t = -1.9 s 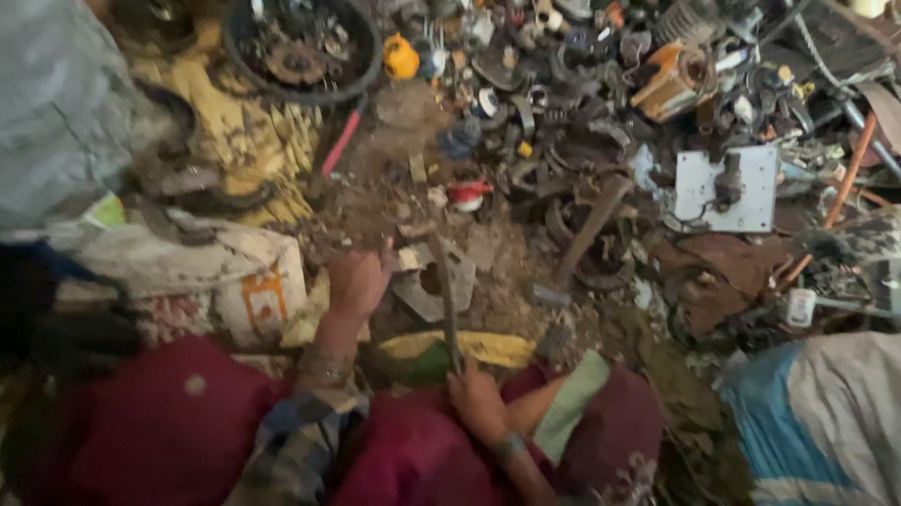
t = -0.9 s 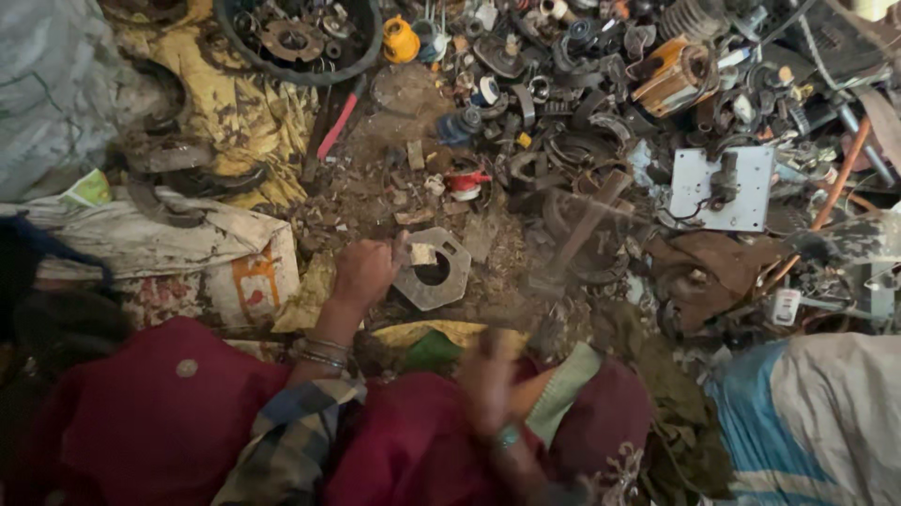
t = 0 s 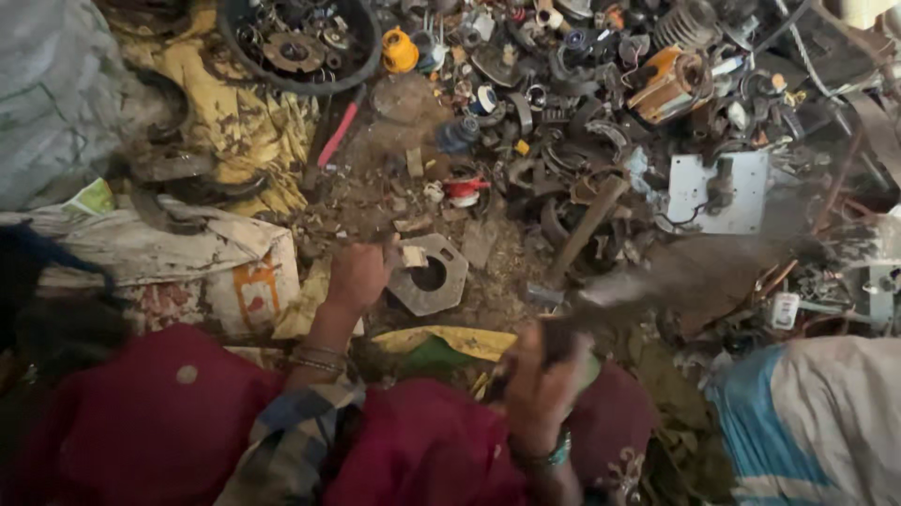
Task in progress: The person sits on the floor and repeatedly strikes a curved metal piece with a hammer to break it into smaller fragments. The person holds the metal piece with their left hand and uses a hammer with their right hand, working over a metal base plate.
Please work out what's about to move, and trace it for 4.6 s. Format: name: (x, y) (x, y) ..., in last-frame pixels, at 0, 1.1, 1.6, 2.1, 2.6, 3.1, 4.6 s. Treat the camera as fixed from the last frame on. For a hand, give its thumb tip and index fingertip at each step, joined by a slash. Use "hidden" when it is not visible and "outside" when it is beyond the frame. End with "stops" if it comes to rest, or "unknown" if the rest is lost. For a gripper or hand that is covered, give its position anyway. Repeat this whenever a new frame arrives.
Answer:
curved machete blade: (662, 281) (575, 218) (489, 223) (483, 250) (454, 284) (443, 288) (519, 259)
right hand: (520, 349)/(536, 334) (500, 339)/(511, 332) (461, 347)/(474, 325) (462, 349)/(476, 339) (447, 356)/(464, 335) (445, 356)/(457, 339) (457, 350)/(473, 337)

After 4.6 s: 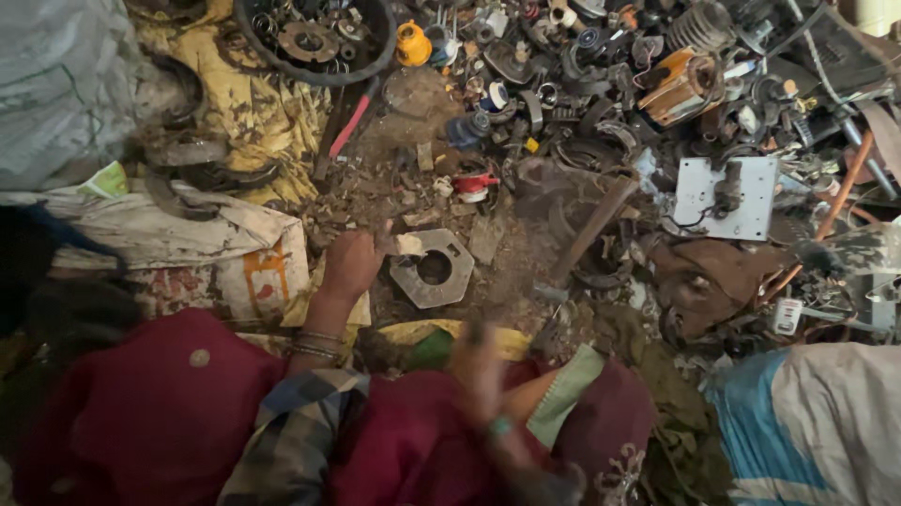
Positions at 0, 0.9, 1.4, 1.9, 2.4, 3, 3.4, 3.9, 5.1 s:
curved machete blade: (524, 253) (436, 271) (427, 274) (565, 274) (579, 278) (427, 267) (612, 334) (656, 320) (431, 235)
right hand: (462, 342)/(477, 329) (432, 349)/(445, 330) (428, 353)/(442, 325) (462, 335)/(474, 325) (460, 340)/(466, 332) (437, 340)/(446, 329) (467, 335)/(474, 329) (474, 326)/(485, 317) (451, 303)/(464, 290)

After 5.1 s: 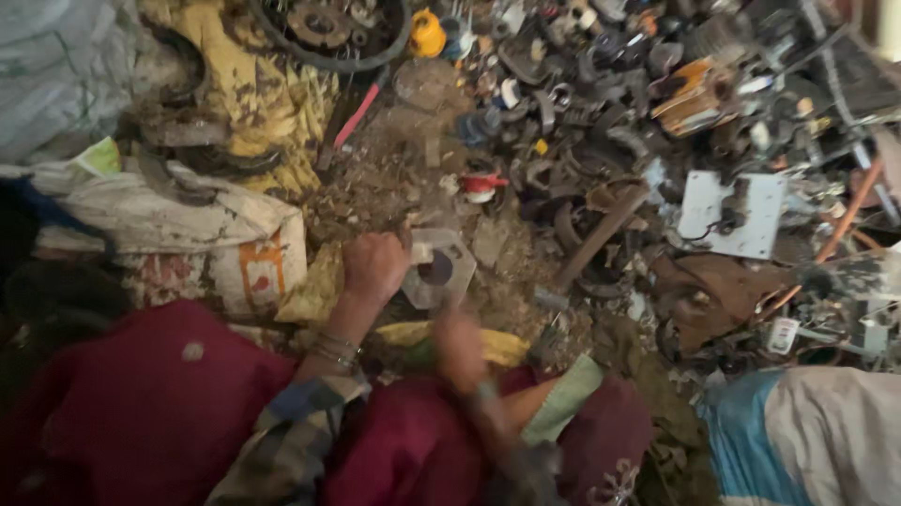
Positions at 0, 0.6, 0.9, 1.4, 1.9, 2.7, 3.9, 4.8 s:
curved machete blade: (442, 232) (435, 249) (628, 202) (505, 235) (483, 249) (615, 233) (428, 272) (491, 271)
curved metal piece with pale lining: (418, 253) (415, 249) (418, 247) (419, 256) (418, 251) (421, 250) (405, 242) (406, 238)
left hand: (409, 229)/(389, 257) (408, 228)/(390, 258) (403, 221)/(383, 252) (405, 235)/(385, 263) (405, 230)/(381, 264) (408, 232)/(388, 257) (397, 220)/(378, 253) (384, 213)/(370, 246)
right hand: (457, 304)/(471, 292) (438, 322)/(450, 315) (496, 312)/(508, 302) (470, 323)/(483, 317) (460, 325)/(476, 315) (476, 315)/(488, 307) (436, 343)/(447, 332) (466, 325)/(476, 318)

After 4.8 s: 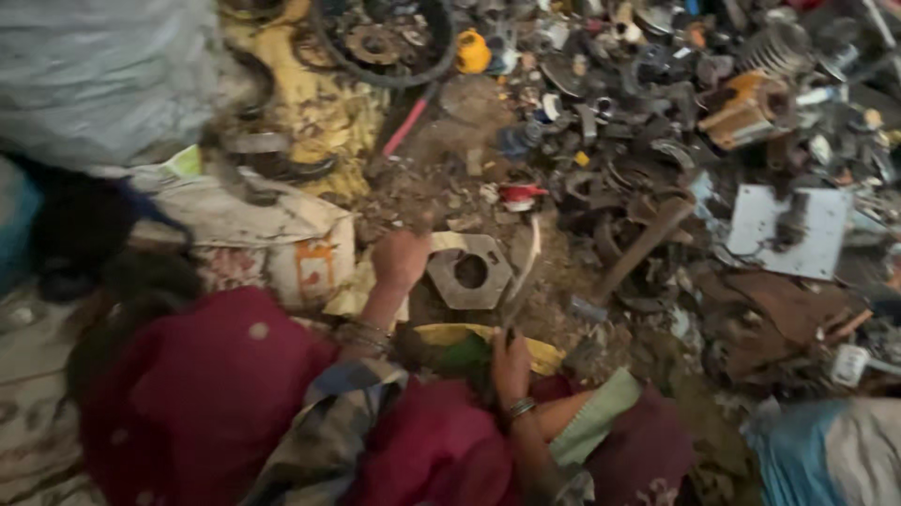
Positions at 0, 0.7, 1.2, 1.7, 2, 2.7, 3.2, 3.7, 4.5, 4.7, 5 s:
curved machete blade: (525, 278) (532, 300) (534, 304) (532, 313) (524, 317) stops
ribbed curved metal brake shoe: hidden hidden hidden hidden hidden hidden (600, 233) (595, 244) (568, 244) stops
left hand: (423, 218)/(409, 249) (339, 211)/(330, 203) (352, 252)/(328, 232) (374, 269)/(358, 247) (399, 264)/(377, 246) (440, 263)/(425, 244) (441, 266)/(426, 250) (443, 271)/(432, 255) (448, 269)/(431, 256) stops
right hand: (498, 329)/(508, 323) (494, 342)/(515, 320) (479, 354)/(494, 338) (479, 364)/(496, 345) (509, 348)/(521, 324) (587, 255)/(604, 228) (601, 254)/(613, 219) (594, 255)/(619, 239) (568, 258)/(578, 252) (564, 268)/(577, 257) (570, 255)/(581, 248)

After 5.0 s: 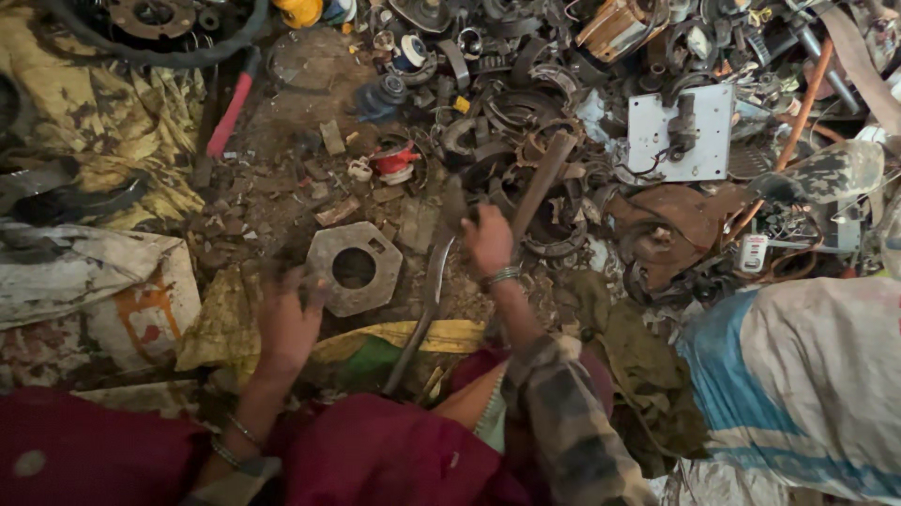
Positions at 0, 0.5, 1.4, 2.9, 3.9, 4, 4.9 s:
ribbed curved metal brake shoe: (455, 205) (397, 293) (379, 275) (378, 266) stops
wooden-handled hammer: (532, 198) (532, 198) (532, 198) (518, 268) (452, 292) (501, 296) (523, 294)
left hand: (325, 285)/(305, 267) (389, 337)/(383, 298) (360, 308)/(359, 283) (362, 318)/(362, 283) (349, 312)/(360, 281) stops
right hand: (465, 222)/(476, 210) (422, 296)/(406, 284) (405, 284)/(407, 267) (523, 303)/(535, 278) (425, 318)/(442, 298) (460, 315)/(473, 300) (462, 312)/(467, 312)

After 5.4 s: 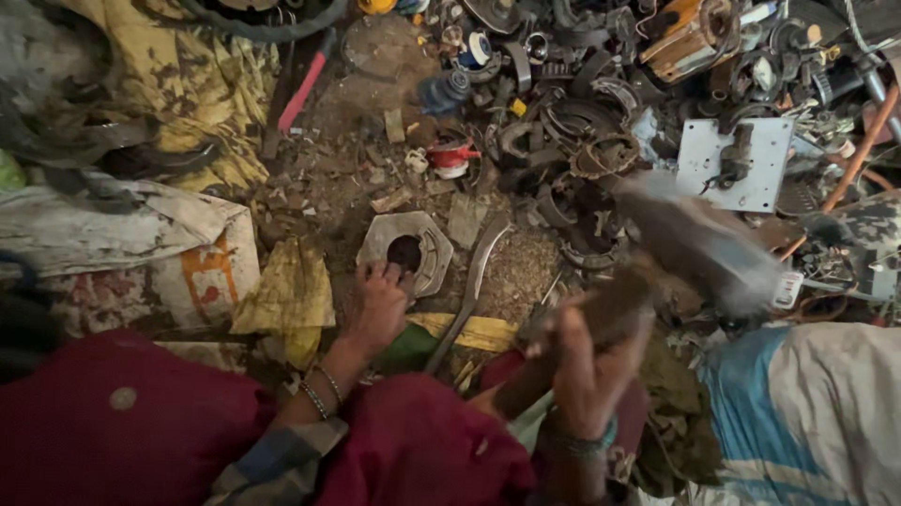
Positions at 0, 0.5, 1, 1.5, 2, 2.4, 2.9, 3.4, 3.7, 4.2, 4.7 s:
wooden-handled hammer: (622, 302) (530, 302) (469, 331) (647, 337) (622, 345) (466, 336) (768, 380) (558, 329) (601, 300) (673, 304) (504, 296)
right hand: (565, 319)/(578, 305) (508, 329)/(515, 322) (463, 332)/(470, 319) (573, 352)/(589, 330) (563, 371)/(564, 359) (467, 336)/(477, 322) (597, 365)/(603, 340) (534, 354)/(537, 342) (540, 305)/(544, 293) (618, 328)/(617, 317) (491, 308)/(499, 306)

